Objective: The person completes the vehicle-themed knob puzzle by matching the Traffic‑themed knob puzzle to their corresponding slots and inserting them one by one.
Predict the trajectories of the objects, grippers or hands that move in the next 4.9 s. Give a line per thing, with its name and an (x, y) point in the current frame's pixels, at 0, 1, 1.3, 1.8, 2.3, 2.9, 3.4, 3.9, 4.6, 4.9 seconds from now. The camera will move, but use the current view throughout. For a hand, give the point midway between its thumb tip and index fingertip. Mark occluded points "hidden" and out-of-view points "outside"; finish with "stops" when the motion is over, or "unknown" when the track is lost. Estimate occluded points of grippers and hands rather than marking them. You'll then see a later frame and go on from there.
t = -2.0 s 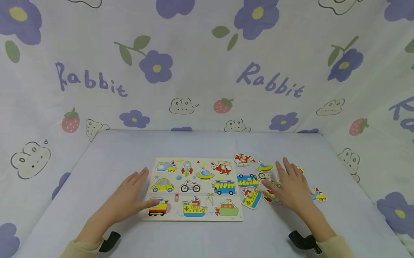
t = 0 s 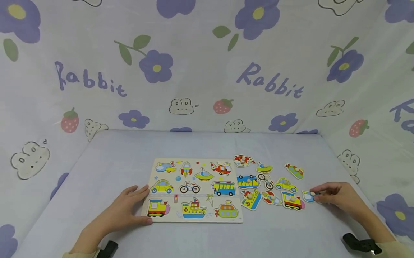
blue and yellow airplane puzzle piece: (312, 196) (311, 196) (308, 191) (278, 186) (225, 196) (195, 183) (175, 175) (166, 172) (162, 169) (162, 169)
right hand: (306, 187) (304, 186) (302, 181) (276, 178) (229, 184) (202, 175) (183, 167) (174, 165) (172, 162) (172, 162)

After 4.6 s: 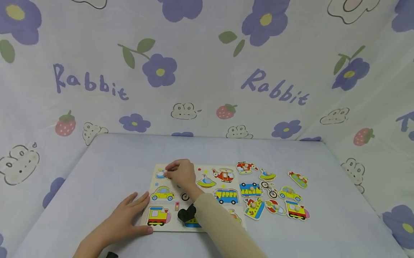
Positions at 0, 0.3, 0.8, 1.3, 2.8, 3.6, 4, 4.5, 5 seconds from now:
right hand: (173, 167) (173, 167) (173, 167) (173, 167) (184, 160) (225, 154) (258, 157) (271, 179) (275, 191)

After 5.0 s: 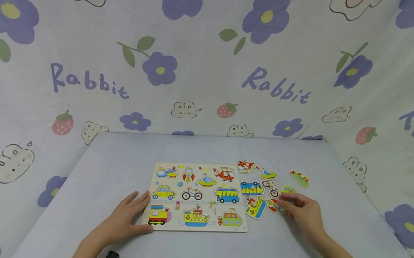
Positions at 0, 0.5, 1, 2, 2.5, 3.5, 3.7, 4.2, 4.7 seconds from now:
red-finned rocket puzzle piece: (274, 206) (274, 206) (274, 206) (273, 204) (261, 195) (218, 180) (209, 178) (195, 178) (190, 180)
right hand: (276, 190) (274, 195) (273, 196) (272, 193) (261, 186) (221, 173) (213, 169) (201, 170) (195, 172)

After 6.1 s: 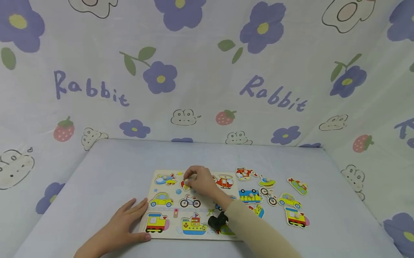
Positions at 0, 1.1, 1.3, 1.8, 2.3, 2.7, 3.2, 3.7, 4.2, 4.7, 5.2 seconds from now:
right hand: (191, 176) (191, 175) (191, 176) (203, 165) (228, 161) (243, 165) (263, 167) (264, 173) stops

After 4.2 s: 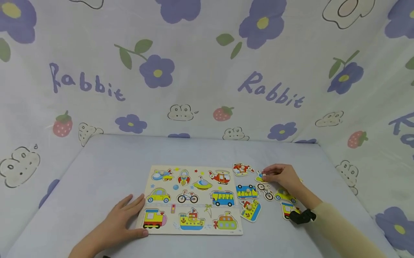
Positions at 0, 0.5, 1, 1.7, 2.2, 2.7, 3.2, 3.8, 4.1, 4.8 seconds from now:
yellow and blue UFO puzzle piece: (262, 178) (262, 177) (262, 178) (262, 176) (259, 174) (254, 175) (246, 176) (234, 180) (226, 182) (203, 183)
right hand: (261, 169) (261, 170) (261, 169) (262, 167) (259, 166) (255, 166) (247, 168) (236, 171) (228, 173) (208, 174)

